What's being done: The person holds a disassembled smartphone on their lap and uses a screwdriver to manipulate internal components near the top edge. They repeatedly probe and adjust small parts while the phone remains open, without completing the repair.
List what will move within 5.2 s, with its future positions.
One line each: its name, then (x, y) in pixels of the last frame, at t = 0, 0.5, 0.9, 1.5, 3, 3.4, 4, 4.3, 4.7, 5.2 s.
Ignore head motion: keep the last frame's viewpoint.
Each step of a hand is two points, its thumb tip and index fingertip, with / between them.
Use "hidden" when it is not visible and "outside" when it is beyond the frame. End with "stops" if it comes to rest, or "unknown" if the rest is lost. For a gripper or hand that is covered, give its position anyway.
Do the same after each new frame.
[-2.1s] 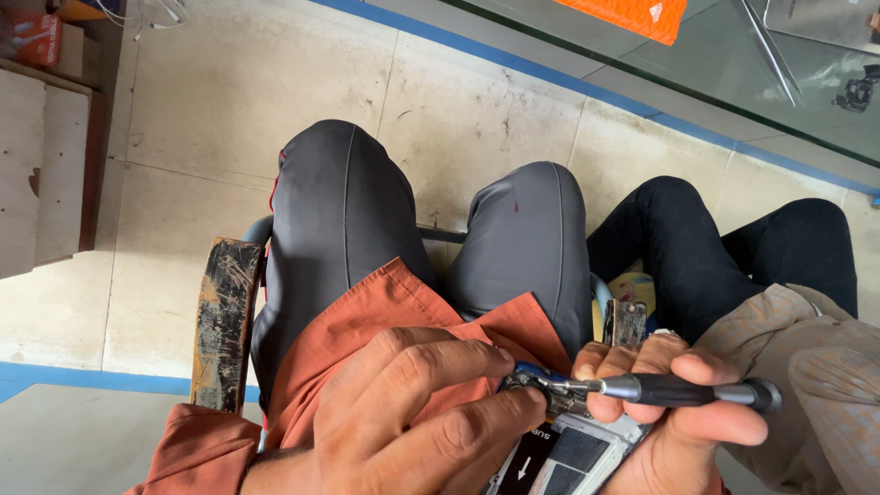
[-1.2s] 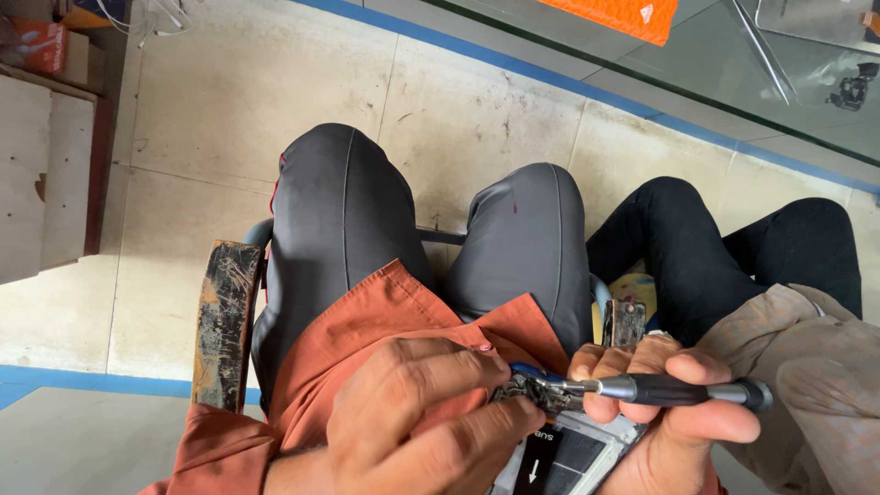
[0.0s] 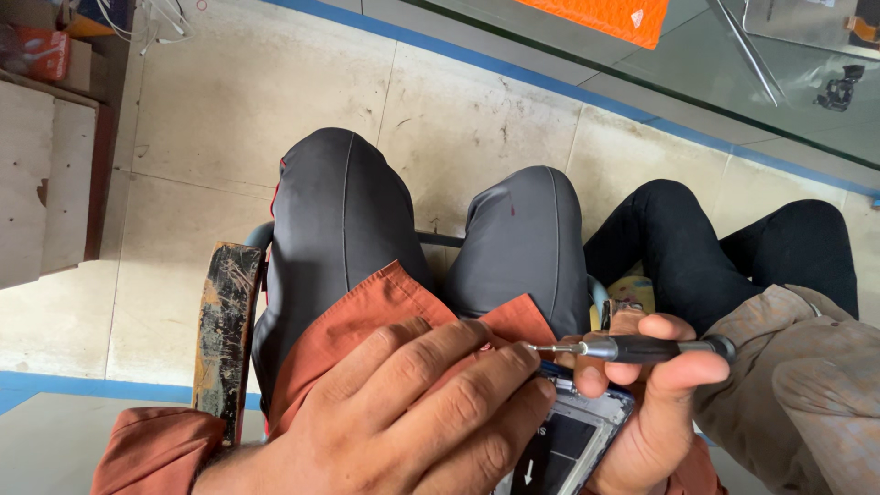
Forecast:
opened blue smartphone: (550, 445) (543, 442) (539, 440) (542, 441) (545, 451) (543, 450) (534, 437) stops
black and silver precision screwdriver: (633, 349) (633, 349) (631, 346) (638, 341) (627, 360) (633, 367) (604, 334) (609, 338) (614, 349) (619, 347)
left hand: (506, 418)/(543, 388) (503, 410)/(538, 391) (494, 434)/(531, 383) (511, 419)/(533, 392) (544, 415)/(525, 395) (545, 412)/(518, 396) (534, 378)/(500, 377) (536, 381)/(526, 349) (537, 383)/(529, 363) (507, 415)/(529, 338)
right hand: (712, 370)/(646, 346) (711, 371)/(647, 343) (706, 359)/(641, 338) (713, 358)/(648, 337) (713, 384)/(643, 352) (717, 400)/(650, 362) (679, 364)/(619, 323) (678, 370)/(625, 327) (689, 375)/(627, 339) (697, 375)/(631, 339)

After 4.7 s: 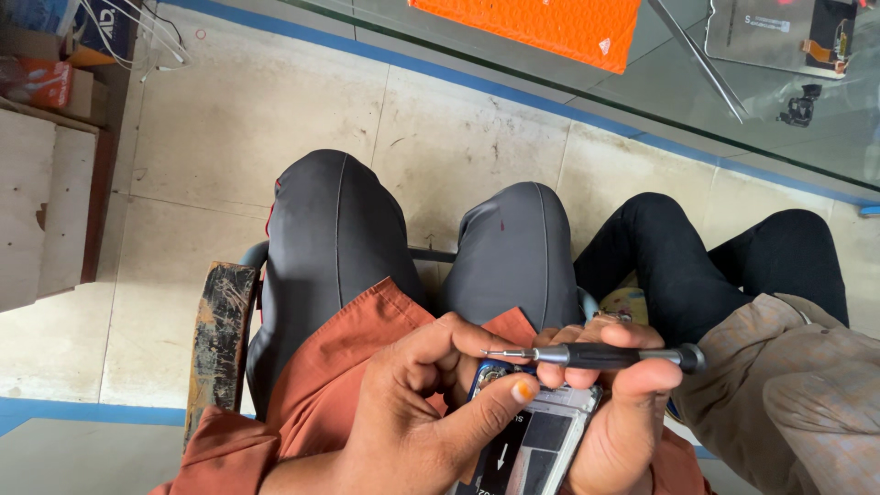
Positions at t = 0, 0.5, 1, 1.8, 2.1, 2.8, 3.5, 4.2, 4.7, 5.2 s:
black and silver precision screwdriver: (597, 356) (602, 355) (605, 360) (606, 364) (607, 362) (614, 369) (615, 366) (619, 377) (620, 377) (606, 385)
left hand: (523, 390)/(515, 371) (494, 422)/(514, 347) (485, 393)/(517, 369) (508, 388)/(517, 375) (502, 394)/(519, 350) (518, 419)/(519, 382) (532, 434)/(526, 369) (546, 413)/(528, 402) (545, 416)/(535, 411) (547, 417)/(526, 418)
right hand: (668, 380)/(609, 347) (676, 380)/(613, 347) (680, 383)/(615, 350) (683, 389)/(617, 362) (685, 387)/(616, 361) (691, 396)/(624, 365) (696, 401)/(635, 367) (697, 414)/(633, 381) (700, 412)/(641, 374) (693, 421)/(627, 374)

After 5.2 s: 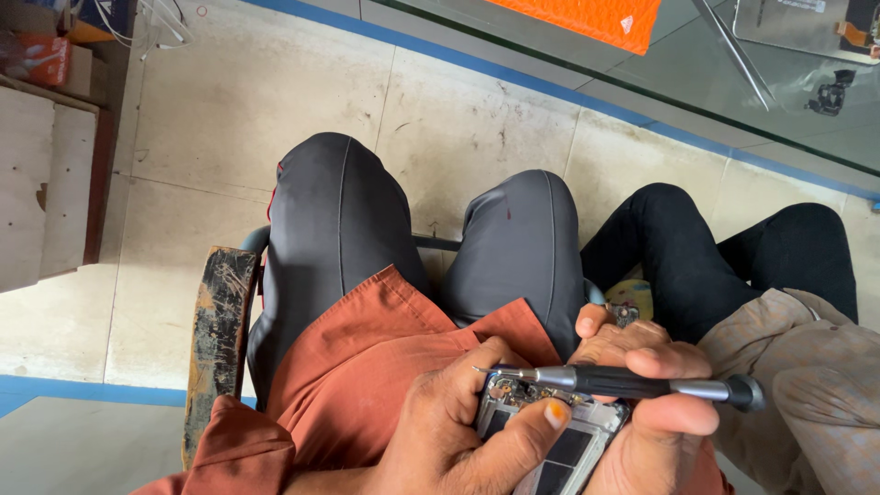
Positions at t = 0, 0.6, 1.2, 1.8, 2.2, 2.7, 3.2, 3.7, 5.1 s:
opened blue smartphone: (539, 448) (536, 449) (534, 449) (536, 448) (544, 450) (544, 448) (541, 446) (539, 446) (524, 431)
black and silver precision screwdriver: (616, 382) (629, 369) (619, 373) (613, 376) (639, 375) (631, 380) (639, 366) (640, 372) (704, 452)
left hand: (555, 413)/(533, 413) (526, 430)/(542, 390) (524, 409)/(527, 402) (526, 405)/(530, 396) (541, 413)/(536, 400) (534, 405)/(529, 399) (531, 407)/(542, 359) (527, 406)/(536, 370) (510, 385)/(516, 352)
right hand: (708, 421)/(638, 371) (710, 404)/(644, 371) (699, 412)/(636, 362) (698, 414)/(629, 363) (732, 414)/(661, 374) (719, 419)/(653, 372) (721, 400)/(651, 367) (725, 407)/(653, 376) outside/(714, 421)

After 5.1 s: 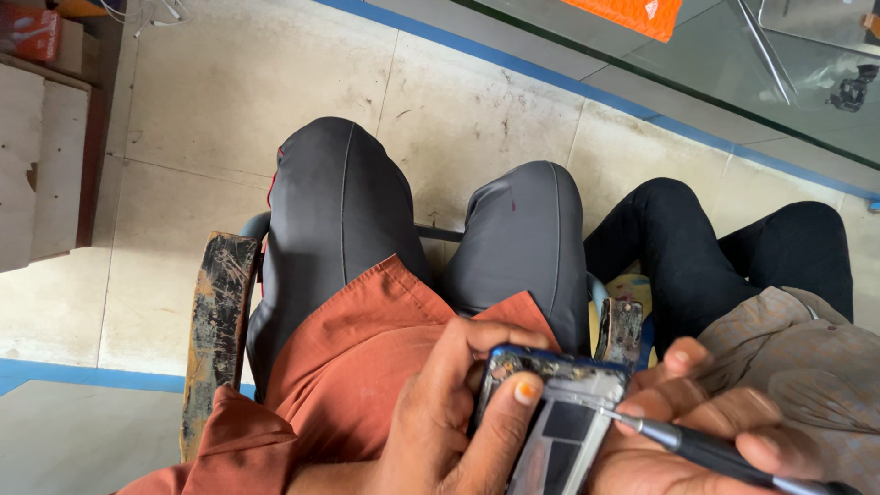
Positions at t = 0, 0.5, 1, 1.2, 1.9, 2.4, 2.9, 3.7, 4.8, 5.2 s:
opened blue smartphone: (540, 432) (533, 434) (516, 441) (514, 442) (514, 447) (515, 450) (518, 456) (526, 462) (529, 457) (536, 462)
black and silver precision screwdriver: (718, 455) (678, 405) (643, 364) (643, 365) (650, 383) (650, 385) (654, 397) (641, 405) (669, 417) (708, 477)
left hand: (526, 384)/(532, 350) (525, 381)/(523, 355) (504, 385)/(531, 363) (514, 391)/(526, 371) (522, 407)/(528, 356) (520, 401)/(526, 365) (525, 399)/(531, 393) (530, 405)/(553, 382) (508, 401)/(548, 369) (506, 405)/(552, 379)
right hand: outside/(729, 424) (761, 455)/(704, 384) (722, 404)/(658, 355) (725, 403)/(658, 353) (741, 425)/(664, 374) (739, 432)/(663, 380) (743, 446)/(676, 382) (715, 449)/(683, 380) (746, 472)/(697, 394) (736, 448)/(664, 417)

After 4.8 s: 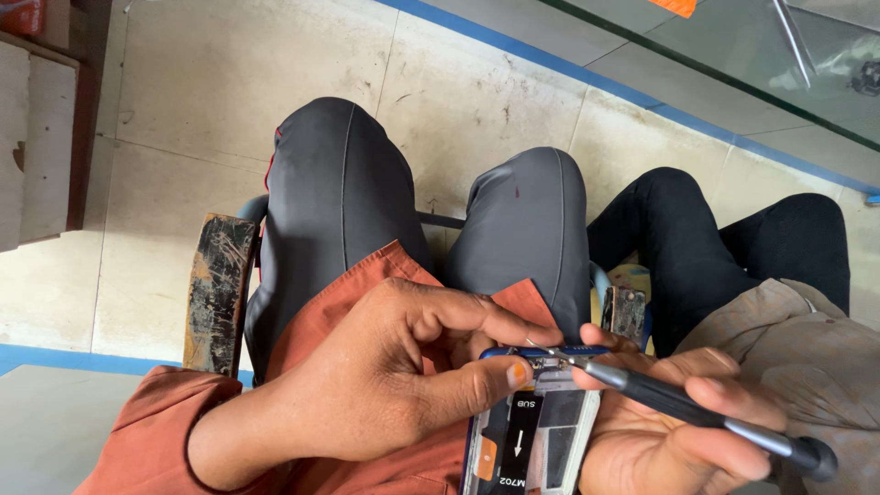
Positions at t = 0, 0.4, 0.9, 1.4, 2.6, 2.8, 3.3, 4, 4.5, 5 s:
black and silver precision screwdriver: (668, 400) (702, 463) (692, 471) (675, 469) (652, 478) (647, 479) (643, 479) (646, 455) (652, 453) (642, 452)
left hand: (510, 382)/(550, 351) (508, 385)/(555, 360) (522, 373)/(553, 353) (523, 377)/(554, 361) (527, 380)/(561, 364) (527, 381)/(561, 365) (531, 381)/(560, 364) (532, 370)/(563, 360) stops
right hand: (745, 453)/(696, 378) (730, 434)/(659, 405) (724, 429)/(664, 411) (712, 444)/(647, 425) (644, 467)/(629, 456) (643, 470)/(635, 464) (656, 461)/(668, 468) (699, 483)/(652, 418) (687, 493)/(651, 416) (648, 487)/(612, 400)

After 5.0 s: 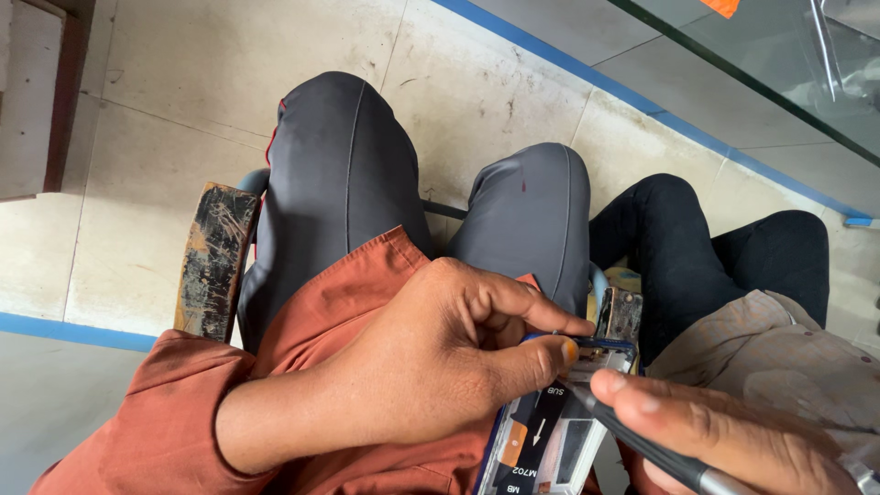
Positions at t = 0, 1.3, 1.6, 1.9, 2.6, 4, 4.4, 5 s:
black and silver precision screwdriver: (653, 445) (654, 440) (658, 433) (631, 430) (639, 425) (648, 446) stops
right hand: (656, 479)/(627, 393) (648, 408)/(600, 383) (637, 343)/(597, 420) (641, 408)/(602, 402) (654, 425)/(638, 364) (650, 465)/(670, 388) (659, 462)/(645, 405) (648, 478)/(628, 411)

